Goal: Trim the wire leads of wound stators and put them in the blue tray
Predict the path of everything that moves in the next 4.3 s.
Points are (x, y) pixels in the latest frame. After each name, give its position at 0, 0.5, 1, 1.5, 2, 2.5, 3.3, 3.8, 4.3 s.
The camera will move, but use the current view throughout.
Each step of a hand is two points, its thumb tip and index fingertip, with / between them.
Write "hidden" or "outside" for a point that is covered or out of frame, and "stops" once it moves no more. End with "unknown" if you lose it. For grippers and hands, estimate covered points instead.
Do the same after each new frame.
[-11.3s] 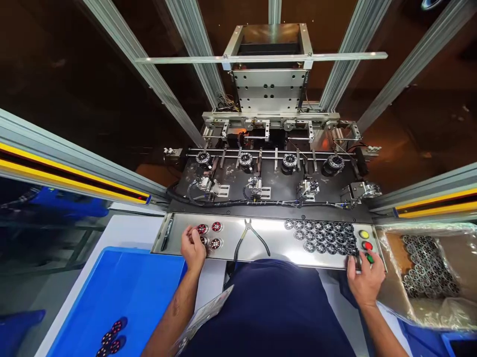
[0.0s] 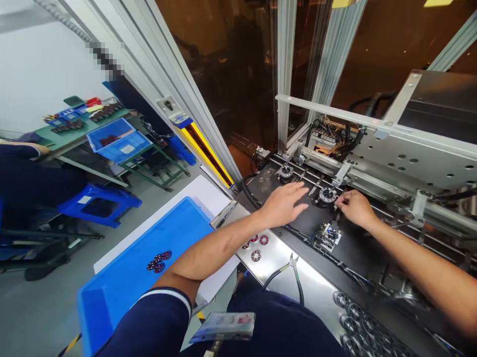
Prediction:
left hand: (305, 205)/(308, 190) (322, 215)/(331, 198) (315, 216)/(330, 199) (324, 218)/(332, 198) (376, 253)/(383, 234) (374, 252)/(384, 230) (433, 274)/(432, 261) (436, 292)/(474, 287) (432, 289)/(476, 288)
right hand: (329, 200)/(335, 202) (330, 187)/(333, 189) (346, 200)/(351, 203) (388, 243)/(388, 236) (380, 231)/(382, 226) unknown

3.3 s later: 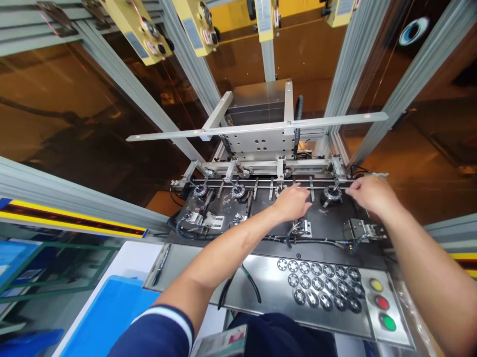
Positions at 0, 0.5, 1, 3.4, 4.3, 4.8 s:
left hand: (307, 206)/(308, 197) (323, 215)/(337, 198) (321, 214)/(338, 198) unknown

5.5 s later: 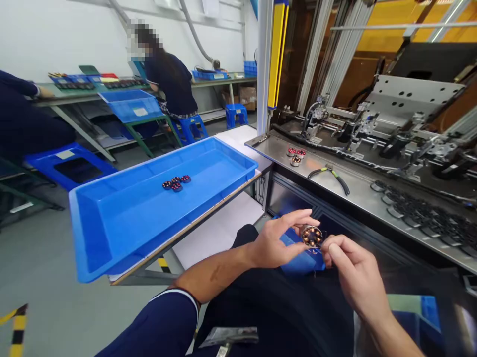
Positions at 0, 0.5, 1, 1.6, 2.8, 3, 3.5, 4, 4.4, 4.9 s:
copper-wound stator with wire leads: (312, 236) (328, 267) (331, 258) (329, 268) (329, 269) (330, 275) (331, 281) (329, 272) (330, 277) (333, 281)
left hand: (311, 250)/(311, 210) (329, 288)/(330, 231) (332, 280)/(332, 226) (335, 297)/(336, 237) (340, 292)/(337, 258) (338, 296)/(338, 263) (339, 302)/(342, 268) (338, 295)/(340, 262) (338, 298)/(340, 266) (339, 304)/(343, 271)
right hand: (327, 243)/(325, 254) (353, 298)/(343, 305) (331, 316)/(329, 314) (333, 301)/(341, 321) (339, 281)/(343, 282) (343, 276)/(343, 284) (347, 273)/(347, 279) (341, 285)/(345, 293) (348, 288)/(350, 294) (347, 295)/(349, 296)

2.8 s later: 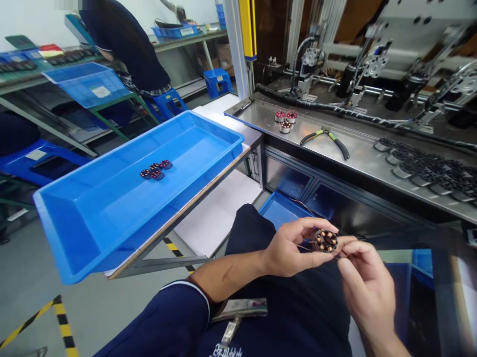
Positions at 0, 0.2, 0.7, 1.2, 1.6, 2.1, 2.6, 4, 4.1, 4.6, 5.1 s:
copper-wound stator with wire leads: (326, 241) (326, 248) (328, 253) (326, 244) (327, 249) (330, 254) (331, 252) (344, 245) (344, 245) stops
left hand: (337, 267)/(334, 231) (334, 271)/(334, 237) (336, 277)/(340, 242) (335, 271)/(337, 236) (334, 273)/(338, 240) (336, 281)/(340, 246) (342, 278)/(340, 243) (354, 270)/(346, 233) (347, 253)/(348, 239) (348, 245)/(349, 245) (343, 268)/(354, 237)
right hand: (336, 255)/(341, 255) (340, 249)/(340, 257) (345, 245)/(345, 251) (339, 258)/(342, 266) (346, 261)/(348, 267) (344, 269)/(347, 273) (342, 272)/(356, 262) (355, 253)/(356, 256) (356, 253)/(357, 255) (359, 248)/(357, 251) (359, 251)/(358, 256)

